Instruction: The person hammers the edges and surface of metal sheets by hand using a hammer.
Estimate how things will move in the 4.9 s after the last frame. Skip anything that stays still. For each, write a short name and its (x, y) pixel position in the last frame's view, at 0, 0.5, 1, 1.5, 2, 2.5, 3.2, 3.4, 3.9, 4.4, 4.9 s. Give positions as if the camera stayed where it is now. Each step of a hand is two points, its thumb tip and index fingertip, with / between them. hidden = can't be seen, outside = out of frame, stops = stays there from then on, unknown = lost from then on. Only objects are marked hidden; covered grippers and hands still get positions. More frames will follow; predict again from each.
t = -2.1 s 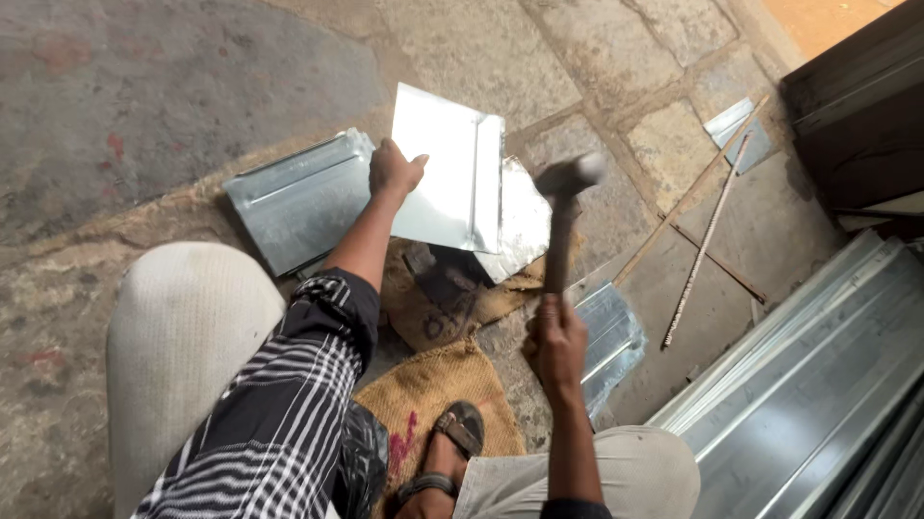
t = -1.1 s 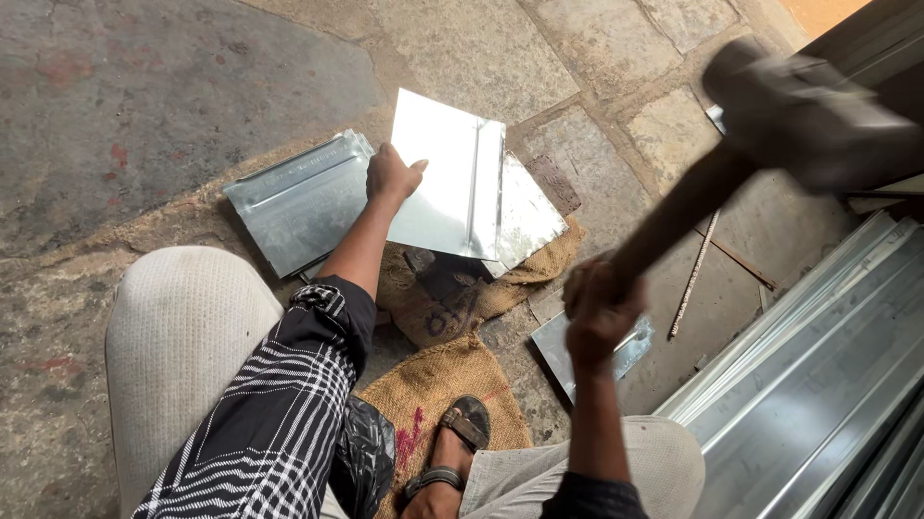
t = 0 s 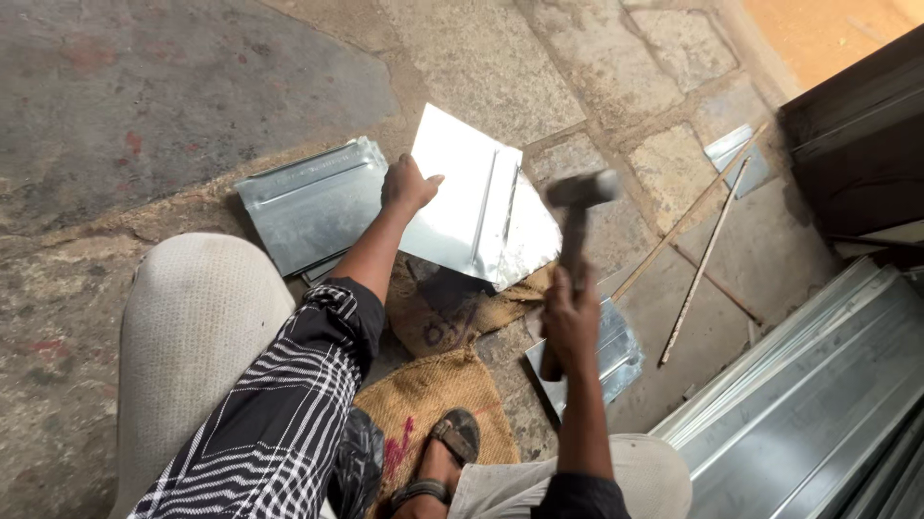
hammer with wooden handle: (575, 231) (526, 247) (565, 227) (623, 201) (577, 212) (545, 244) (541, 233) (648, 199) (560, 217) (537, 241) (572, 218)
shiny ridged metal sheet: (458, 192) (461, 192) (455, 199) (457, 208) (453, 209) (455, 211) (439, 220) (443, 222) (437, 224) (439, 231) (443, 234)
left hand: (442, 179)/(408, 164) (443, 179)/(409, 163) (437, 184)/(405, 170) (437, 191)/(405, 172) (435, 191)/(407, 174) (432, 192)/(403, 172) (426, 201)/(401, 175) (424, 202)/(401, 179) (422, 201)/(397, 185) (421, 208)/(396, 193) (424, 214)/(398, 198)
right hand: (558, 274)/(562, 261) (524, 284)/(531, 268) (549, 268)/(558, 248) (589, 255)/(594, 234) (572, 271)/(568, 265) (549, 287)/(540, 284) (549, 281)/(544, 276) (604, 258)/(604, 253) (562, 267)/(557, 267) (540, 277)/(536, 278) (560, 257)/(561, 247)

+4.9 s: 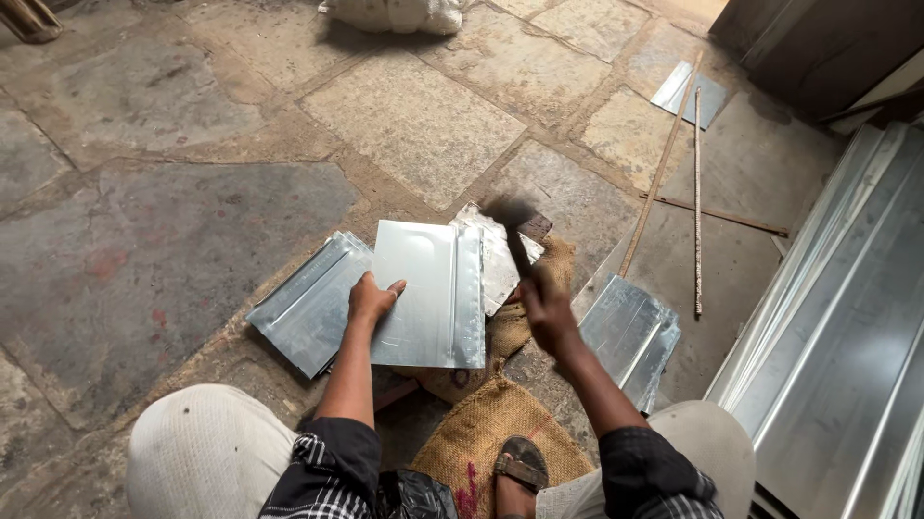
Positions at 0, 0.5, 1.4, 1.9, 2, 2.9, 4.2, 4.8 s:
hammer with wooden handle: (515, 241) (565, 199) (492, 269) (534, 216) (498, 249) (520, 225) (533, 220) (549, 201)
right hand: (518, 279)/(519, 269) (559, 260)/(553, 247) (511, 289)/(510, 293) (536, 260)/(527, 253) (509, 282)/(508, 277) (537, 266)/(530, 272) (551, 266)/(541, 264) (550, 258)/(549, 251)

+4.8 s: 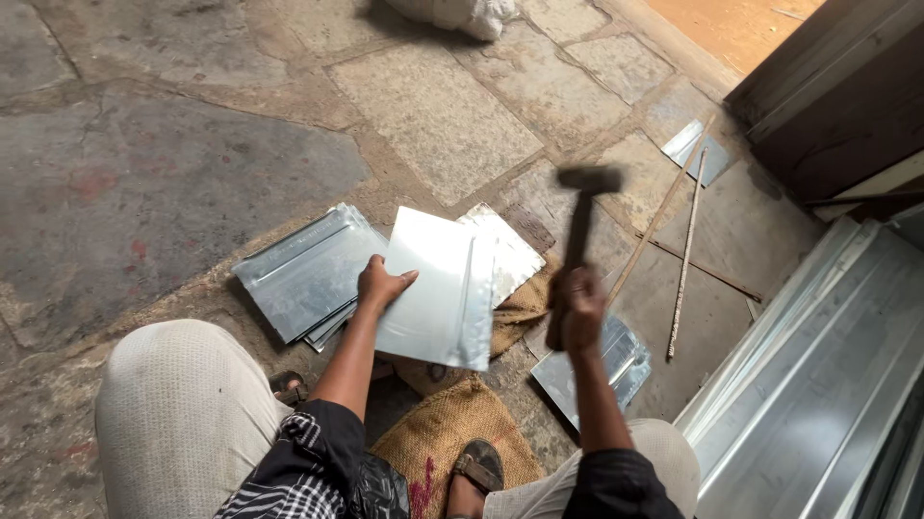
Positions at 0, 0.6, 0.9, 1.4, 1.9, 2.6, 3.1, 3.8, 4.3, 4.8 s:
hammer with wooden handle: (580, 218) (547, 229) (504, 259) (544, 217) (523, 238) (543, 208) (543, 216) (528, 247) (540, 241) (539, 244)
shiny ridged metal sheet: (436, 288) (434, 280) (419, 279) (429, 279) (427, 279) (430, 276) stops
left hand: (417, 275)/(383, 262) (404, 305)/(378, 280) (395, 298)/(363, 282) (403, 298)/(371, 287) stops
right hand: (570, 272)/(568, 266) (531, 249)/(541, 239) (500, 277)/(508, 262) (547, 229)/(540, 233) (520, 248)/(522, 245) (537, 228)/(540, 217) (540, 237)/(544, 222) (521, 267)/(521, 264) (536, 256)/(537, 238) (532, 261)/(531, 251)

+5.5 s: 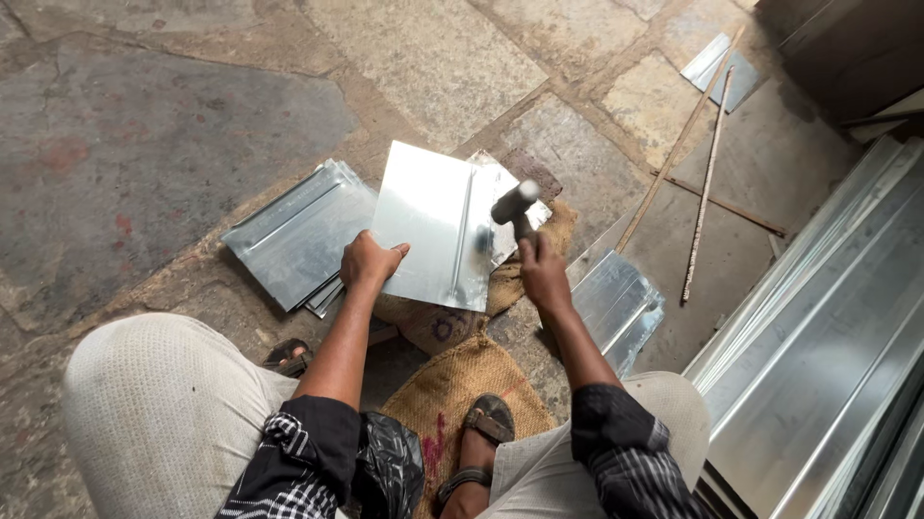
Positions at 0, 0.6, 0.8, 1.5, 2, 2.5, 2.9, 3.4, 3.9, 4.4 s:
hammer with wooden handle: (521, 228) (529, 222) (584, 182) (533, 214) (531, 217) (553, 212) (570, 201) (543, 214) (562, 194) (550, 186)
right hand: (526, 233)/(536, 220) (526, 235)/(526, 230) (576, 214)/(574, 200) (529, 229)/(531, 216) (531, 239)/(527, 231) (551, 235)/(549, 215) (569, 231)/(572, 210) (544, 239)/(550, 220) (563, 223)/(559, 217) (549, 220)/(552, 198)

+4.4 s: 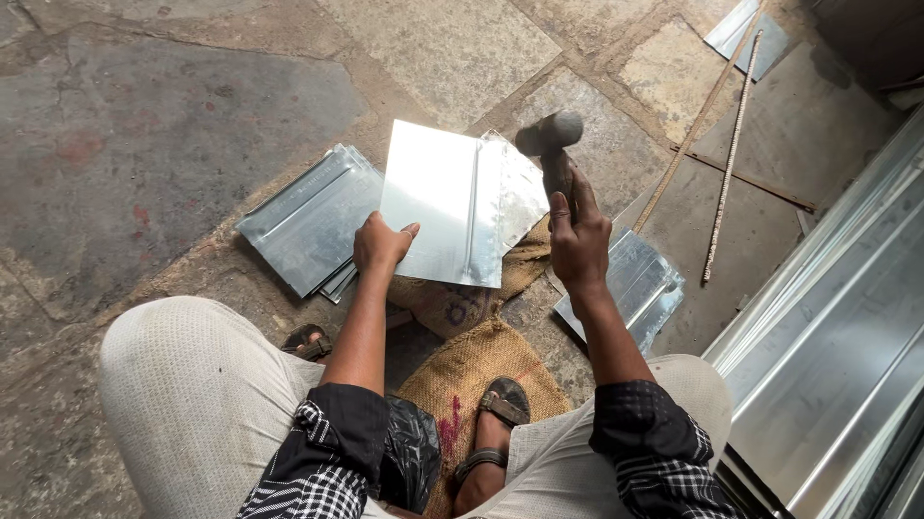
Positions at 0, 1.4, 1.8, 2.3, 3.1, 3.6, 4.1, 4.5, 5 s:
hammer with wooden handle: (556, 169) (537, 165) (539, 171) (551, 144) (523, 184) (529, 175) (534, 166) (529, 175) (531, 174)
shiny ridged metal sheet: (443, 203) (436, 221) (435, 222) (436, 228) (429, 231) (431, 229) (432, 233) (432, 236) (431, 218)
left hand: (419, 228)/(387, 226) (411, 242)/(378, 237) (409, 246)/(375, 236) (411, 251)/(380, 244) (406, 253)/(374, 247) (406, 256)/(368, 247) (406, 258)/(372, 249) (406, 258)/(368, 246) (406, 240)/(374, 235)
right hand: (556, 203)/(559, 181) (542, 190)/(542, 169) (543, 188)/(547, 171) (554, 171)/(555, 151) (526, 194)/(532, 181) (535, 190)/(536, 179) (534, 181)/(542, 170) (531, 185)/(535, 174) (532, 189)/(539, 174)

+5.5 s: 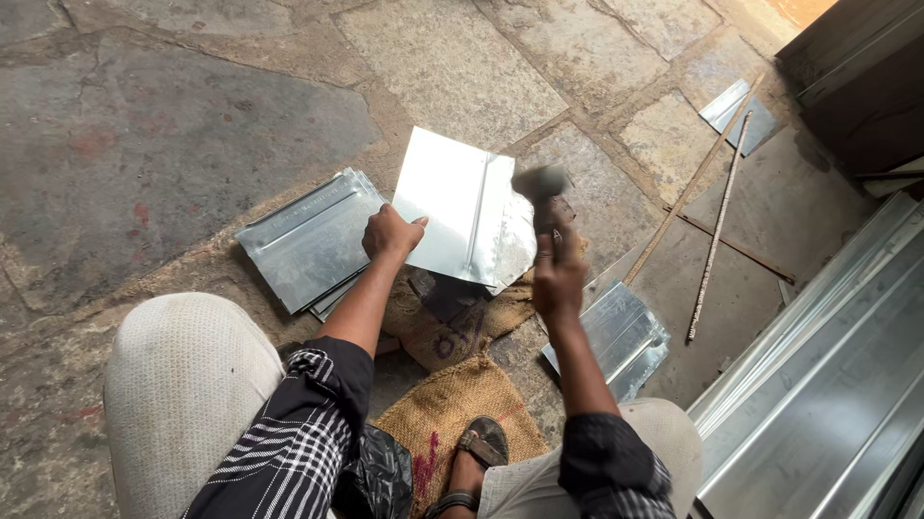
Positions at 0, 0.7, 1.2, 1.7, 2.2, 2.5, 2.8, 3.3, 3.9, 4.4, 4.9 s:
hammer with wooden handle: (543, 215) (532, 237) (532, 240) (541, 239) (535, 247) (528, 266) (517, 273) (542, 238) (526, 255) (560, 260) (680, 261)
shiny ridged metal sheet: (452, 206) (451, 205) (449, 196) (448, 196) (448, 194) (448, 193) (446, 194) (442, 238) (441, 246) (442, 231) (497, 245)
left hand: (426, 222)/(393, 220) (427, 221)/(393, 219) (428, 212)/(393, 210) (426, 214)/(394, 213) (426, 212)/(393, 212) (426, 212)/(393, 211) (425, 213)/(391, 214) (417, 260)/(378, 258) (417, 268)/(383, 265) (408, 240)/(380, 237) (451, 217)/(447, 224)
right hand: (544, 238)/(546, 216) (537, 248)/(543, 231) (538, 259)/(543, 241) (547, 262)/(554, 242) (540, 276)/(549, 250) (533, 290)/(540, 268) (524, 293)/(531, 275) (541, 268)/(551, 243) (530, 271)/(538, 252) (565, 269)/(568, 258) (662, 270)/(685, 258)

